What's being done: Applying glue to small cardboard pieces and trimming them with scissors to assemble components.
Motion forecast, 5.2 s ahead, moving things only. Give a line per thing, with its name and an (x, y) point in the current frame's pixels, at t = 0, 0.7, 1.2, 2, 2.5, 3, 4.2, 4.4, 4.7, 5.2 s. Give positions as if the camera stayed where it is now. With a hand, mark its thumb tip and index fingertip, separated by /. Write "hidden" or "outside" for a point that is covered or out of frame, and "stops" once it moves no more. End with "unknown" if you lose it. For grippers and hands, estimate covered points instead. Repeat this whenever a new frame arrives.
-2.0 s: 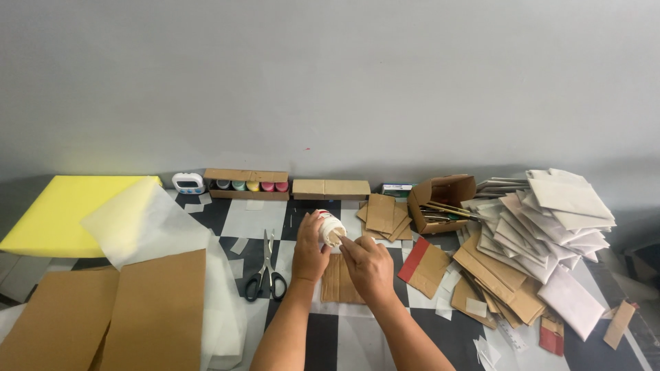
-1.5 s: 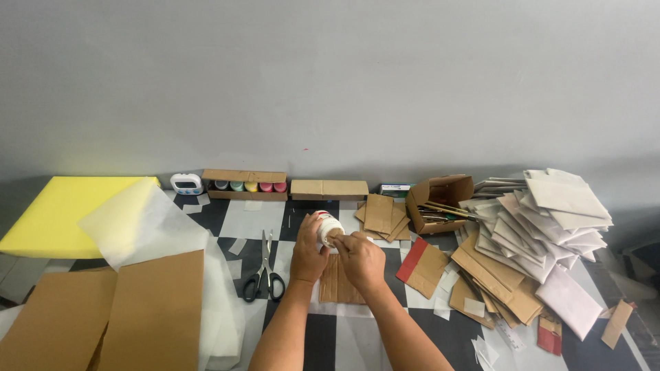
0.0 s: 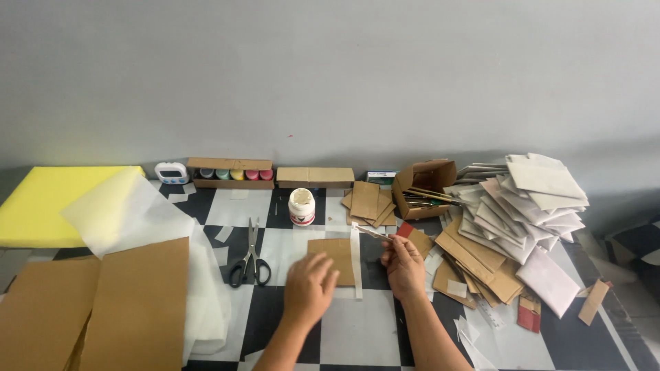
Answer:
wooden glue stick: (373, 233) (360, 236) (343, 243) (333, 245) (332, 249) (333, 248) (331, 255) (330, 257) (332, 261) (334, 247)
left hand: (336, 271)/(332, 259) (355, 288)/(356, 271) (358, 296)/(339, 272) (358, 305)/(340, 272) (356, 305)/(337, 274) (355, 303)/(337, 274) (352, 303)/(334, 277) stops
right hand: (397, 239)/(391, 238) (382, 242)/(378, 238) (362, 250)/(359, 245) (349, 251)/(346, 246) (347, 255)/(344, 252) (347, 252)/(344, 248) (349, 253)/(346, 255) (348, 257)/(344, 255) (350, 261)/(345, 256) (353, 254)/(350, 247)

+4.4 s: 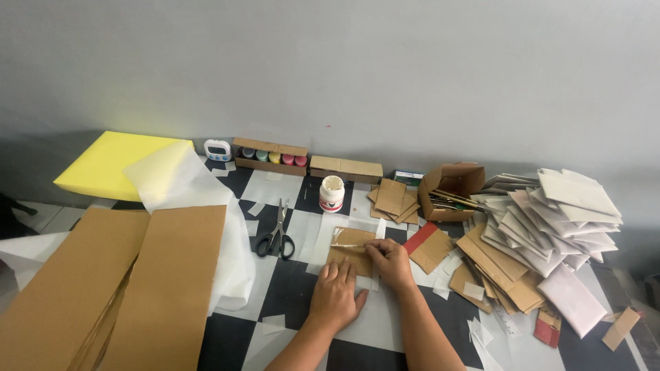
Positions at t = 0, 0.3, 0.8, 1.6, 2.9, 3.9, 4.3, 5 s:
wooden glue stick: (352, 245) (353, 249) (357, 236) (353, 249) (347, 259) (354, 242) (354, 238) (348, 254)

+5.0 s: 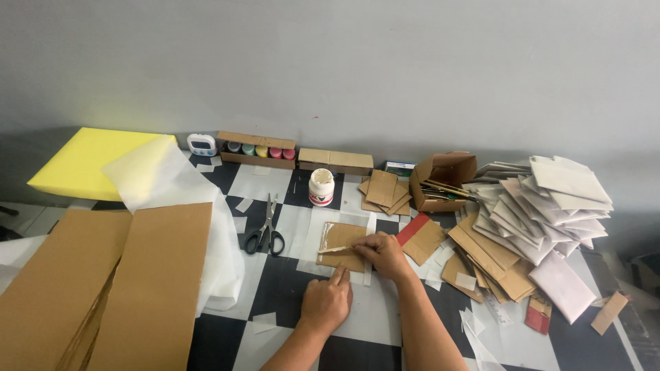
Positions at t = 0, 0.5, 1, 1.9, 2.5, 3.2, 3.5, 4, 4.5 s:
wooden glue stick: (339, 248) (342, 250) (340, 257) (341, 255) (349, 230) stops
right hand: (358, 246)/(352, 244) (360, 250)/(354, 247) (354, 258)/(352, 253) (356, 254)/(353, 250) (362, 238)/(358, 232) stops

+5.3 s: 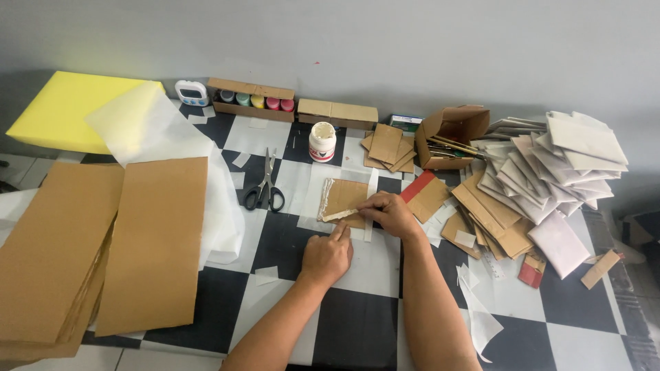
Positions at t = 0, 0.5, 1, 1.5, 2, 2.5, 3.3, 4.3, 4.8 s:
wooden glue stick: (343, 214) (346, 200) (342, 214) (347, 209) (350, 186) (342, 208) (333, 123) (335, 118) (335, 118)
left hand: (346, 242)/(348, 229) (345, 242)/(348, 229) (346, 242)/(348, 229) (346, 241)/(348, 228) (346, 242)/(349, 230) (346, 242)/(348, 229) (348, 242)/(348, 231) (323, 192)/(321, 192) (326, 192)/(328, 192)
right hand: (359, 213)/(356, 207) (362, 202)/(360, 198) (358, 213)/(355, 208) (363, 209)/(359, 202) (363, 192)/(361, 189) (358, 208)/(354, 202) (336, 123)/(346, 95) (344, 222)/(347, 202) (346, 221)/(347, 203)

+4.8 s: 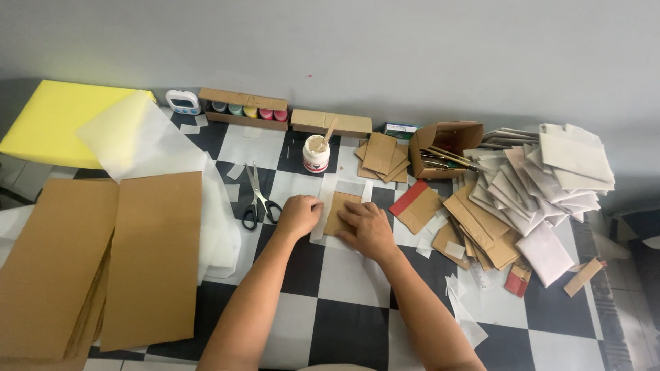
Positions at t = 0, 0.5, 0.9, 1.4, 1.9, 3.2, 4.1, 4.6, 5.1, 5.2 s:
cardboard square with white paper backing: (338, 213) (338, 213) (339, 213) (339, 213) (343, 215) (358, 225) (348, 239) stops
black-handled scissors: (257, 197) (257, 197) (257, 197) (257, 197) (257, 197) (257, 197) (257, 197) (257, 197) (256, 197) (264, 216)
left hand: (320, 205)/(322, 203) (321, 212)/(322, 200) (324, 227)/(327, 199) (326, 233)/(330, 193) (306, 201)/(302, 192) (334, 217)/(330, 216) (333, 233)/(330, 211) (334, 233)/(330, 211) (277, 213)/(252, 196) (280, 216)/(257, 202)
right hand: (339, 234)/(340, 215) (338, 234)/(339, 213) (339, 235)/(340, 214) (337, 235)/(339, 213) (363, 226)/(366, 215) (371, 226)/(376, 226) (363, 241)/(361, 221) (363, 243)/(361, 219) (377, 227)/(380, 214) (369, 229)/(371, 220)

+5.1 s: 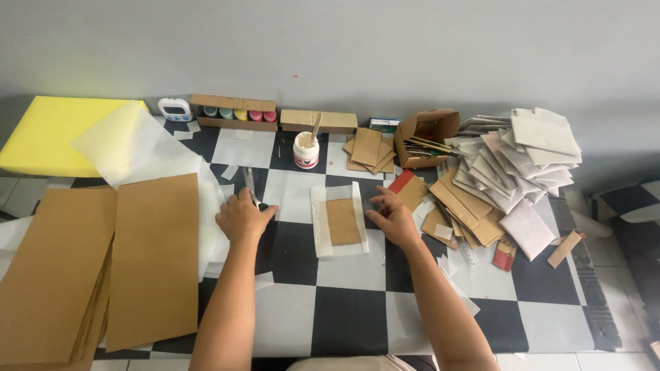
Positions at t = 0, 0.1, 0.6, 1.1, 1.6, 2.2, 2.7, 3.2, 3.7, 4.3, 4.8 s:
cardboard square with white paper backing: (340, 222) (340, 222) (340, 222) (340, 222) (340, 221) (341, 218) (355, 195) (340, 189) (328, 183) (296, 178) (301, 175)
black-handled scissors: (252, 194) (261, 211) (290, 211) (350, 222) (373, 203) (400, 198) (394, 198) (385, 200) (383, 194) (371, 214) (368, 220)
left hand: (273, 209)/(248, 194) (276, 211)/(253, 200) (295, 215)/(286, 198) (343, 206)/(335, 195) (309, 208)/(298, 202) (323, 196)/(324, 188) (320, 177)/(321, 178) (341, 205)/(344, 207) (321, 199)/(322, 188) (306, 190)/(300, 177) (309, 190)/(305, 178)
right hand: (369, 215)/(371, 203) (362, 217)/(363, 208) (327, 237)/(317, 231) (340, 249)/(343, 221) (362, 225)/(370, 202) (387, 213)/(394, 194) (365, 203)/(382, 197) (353, 202)/(371, 198) (357, 202)/(374, 193) (365, 237)/(373, 208) (370, 235)/(374, 211)

